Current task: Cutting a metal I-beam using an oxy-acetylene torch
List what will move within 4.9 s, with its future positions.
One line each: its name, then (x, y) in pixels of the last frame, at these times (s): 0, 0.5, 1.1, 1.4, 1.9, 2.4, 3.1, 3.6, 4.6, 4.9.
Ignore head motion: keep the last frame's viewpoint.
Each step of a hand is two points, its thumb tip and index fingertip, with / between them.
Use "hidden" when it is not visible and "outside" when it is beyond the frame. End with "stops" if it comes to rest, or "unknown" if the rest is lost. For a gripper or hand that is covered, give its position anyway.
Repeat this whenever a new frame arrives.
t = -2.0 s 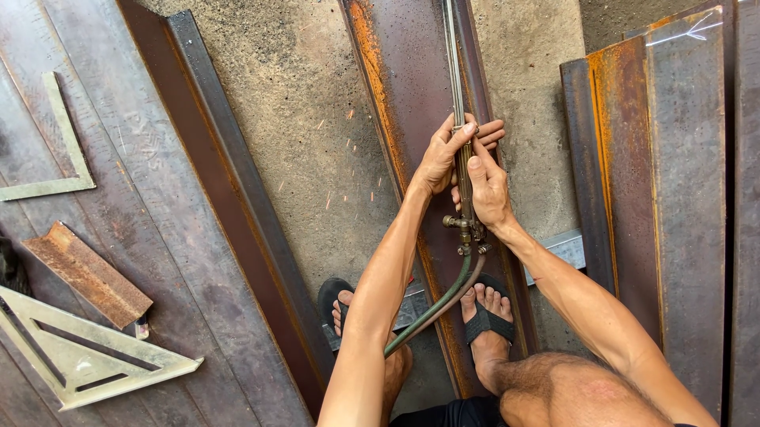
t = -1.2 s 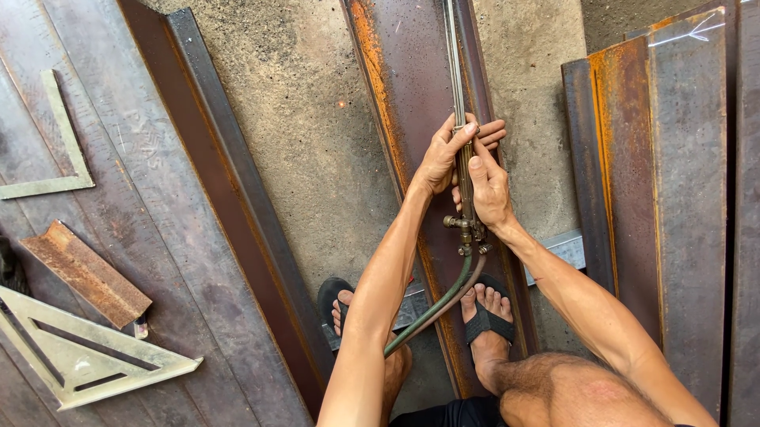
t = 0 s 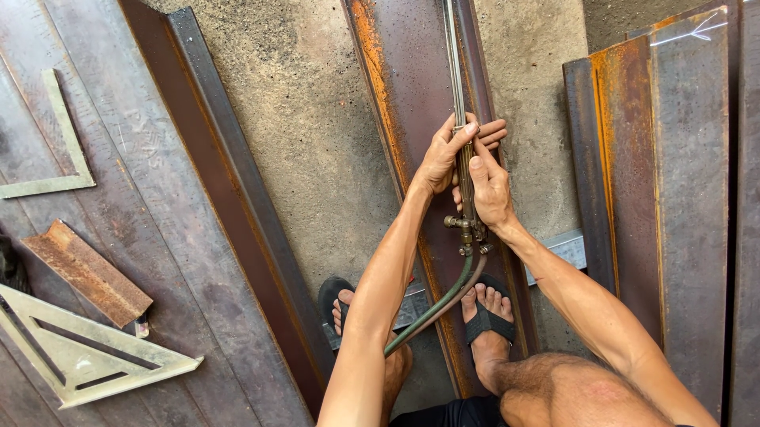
brass oxy-acetylene cutting torch: (464, 146) (465, 146) (465, 146) (465, 146) (464, 147) (464, 147) (464, 147) (464, 147) (466, 151) (503, 130)
left hand: (474, 126)/(476, 125) (474, 127)/(475, 125) (474, 127)/(476, 125) (473, 126)/(475, 125) (473, 127)/(475, 125) (473, 127)/(475, 125) (473, 127)/(475, 126) (472, 127)/(474, 126) (474, 128)/(478, 125) (445, 132)/(461, 128)
right hand: (477, 157)/(467, 135) (476, 154)/(467, 131) (476, 156)/(468, 133) (476, 155)/(468, 133) (476, 156)/(468, 133) (476, 157)/(467, 135) (476, 157)/(466, 135) (475, 156)/(464, 133) (484, 161)/(468, 138) (530, 153)/(500, 119)

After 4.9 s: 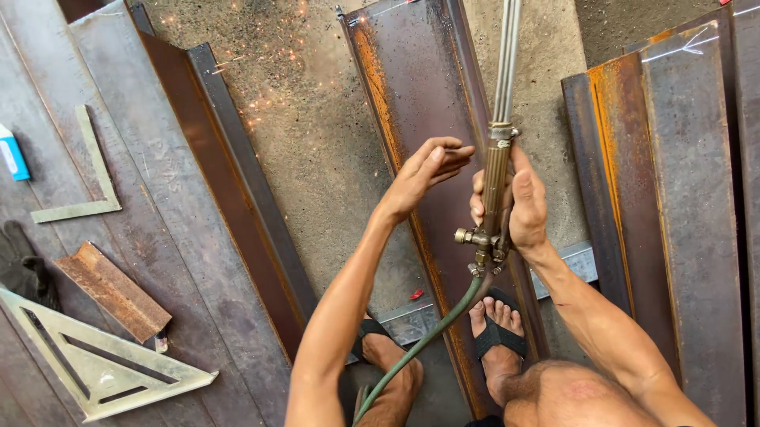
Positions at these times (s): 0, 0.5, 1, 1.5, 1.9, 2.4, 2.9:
brass oxy-acetylene cutting torch: (499, 148) (598, 155) (613, 172) (622, 181) (591, 203) (507, 182) (479, 168)
green and red twin gas hose: (422, 344) (436, 374) (424, 350) (415, 393) (328, 398) (360, 375) (426, 349)
left hand: (444, 152)/(460, 146) outside/(388, 413) outside outside outside outside/(307, 420) (458, 135)/(470, 135)
right hand: (524, 170)/(496, 138) (657, 187)/(596, 125) unknown

